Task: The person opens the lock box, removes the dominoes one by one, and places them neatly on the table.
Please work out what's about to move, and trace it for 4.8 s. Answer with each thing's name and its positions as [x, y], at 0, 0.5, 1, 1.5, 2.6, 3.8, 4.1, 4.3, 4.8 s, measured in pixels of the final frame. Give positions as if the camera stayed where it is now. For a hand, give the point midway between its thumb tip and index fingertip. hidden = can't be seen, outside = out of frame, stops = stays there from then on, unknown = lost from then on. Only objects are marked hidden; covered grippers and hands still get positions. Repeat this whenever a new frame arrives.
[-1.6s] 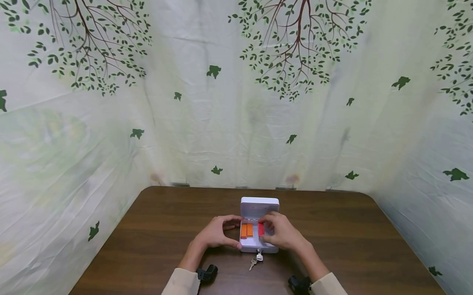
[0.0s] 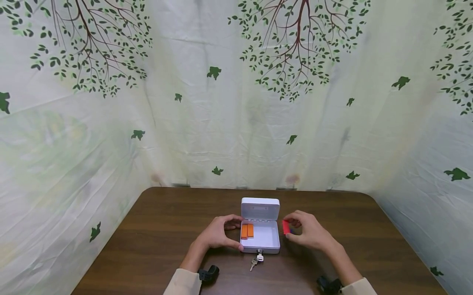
red domino: [286, 227] [297, 229] [303, 230] [304, 233] stops
right hand: [277, 229] [288, 230] [295, 231] [295, 233] [293, 227] [267, 222] [261, 223] [258, 224] [252, 227]

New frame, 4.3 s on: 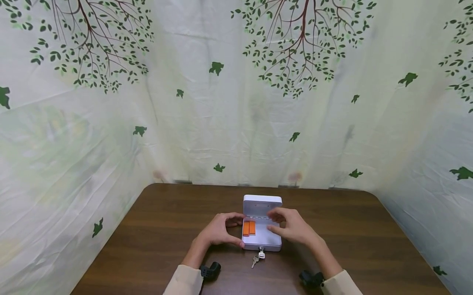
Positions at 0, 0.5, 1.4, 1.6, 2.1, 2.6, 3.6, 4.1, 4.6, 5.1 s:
orange domino: [252, 228] [252, 228] [252, 228] [252, 228] [252, 228] [252, 230] [252, 230] [257, 230] [265, 229] [271, 226]
right hand: [260, 222] [254, 224] [248, 227] [247, 227] [246, 229] [246, 234] [246, 232] [250, 230] [257, 229] [265, 228]

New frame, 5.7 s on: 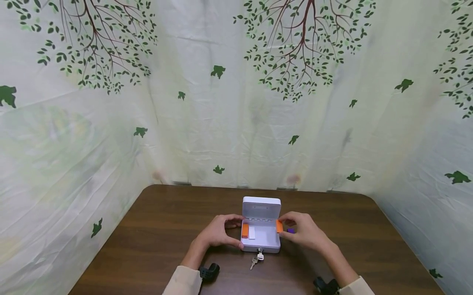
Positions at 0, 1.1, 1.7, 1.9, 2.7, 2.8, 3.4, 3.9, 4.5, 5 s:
orange domino: [279, 226] [300, 229] [306, 232] [308, 233] stops
right hand: [273, 228] [293, 232] [298, 233] [300, 234] [303, 238] [303, 238] [303, 238] [299, 229] [281, 224] [262, 225]

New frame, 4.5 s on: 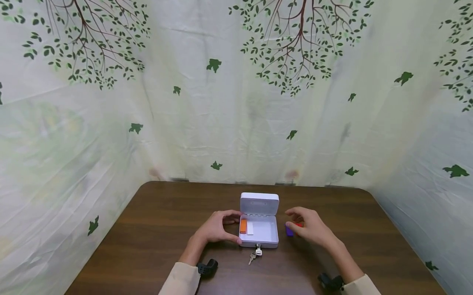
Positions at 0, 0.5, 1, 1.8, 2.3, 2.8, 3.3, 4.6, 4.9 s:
right hand: [278, 220] [260, 221] [253, 221] [246, 224] [243, 227] [242, 230] [244, 232] [246, 229] [248, 228]

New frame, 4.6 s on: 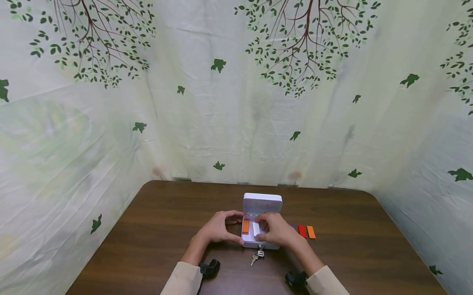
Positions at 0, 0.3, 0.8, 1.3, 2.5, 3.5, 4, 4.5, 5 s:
white domino: [256, 229] [258, 228] [263, 226] [269, 225] [290, 223] [309, 225] [316, 227] [321, 231] [321, 232]
right hand: [249, 230] [250, 229] [255, 228] [262, 227] [283, 224] [300, 226] [307, 228] [312, 233] [312, 233]

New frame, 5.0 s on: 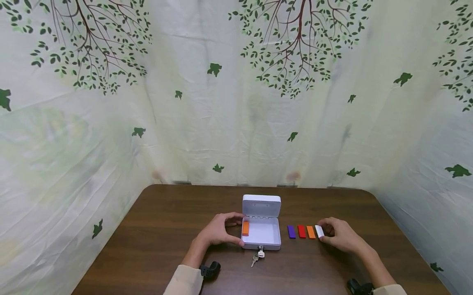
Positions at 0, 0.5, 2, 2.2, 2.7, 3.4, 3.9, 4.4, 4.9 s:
right hand: [311, 233] [311, 234] [288, 220] [284, 220] [276, 221] [267, 222] [259, 222] [251, 224] [246, 226]

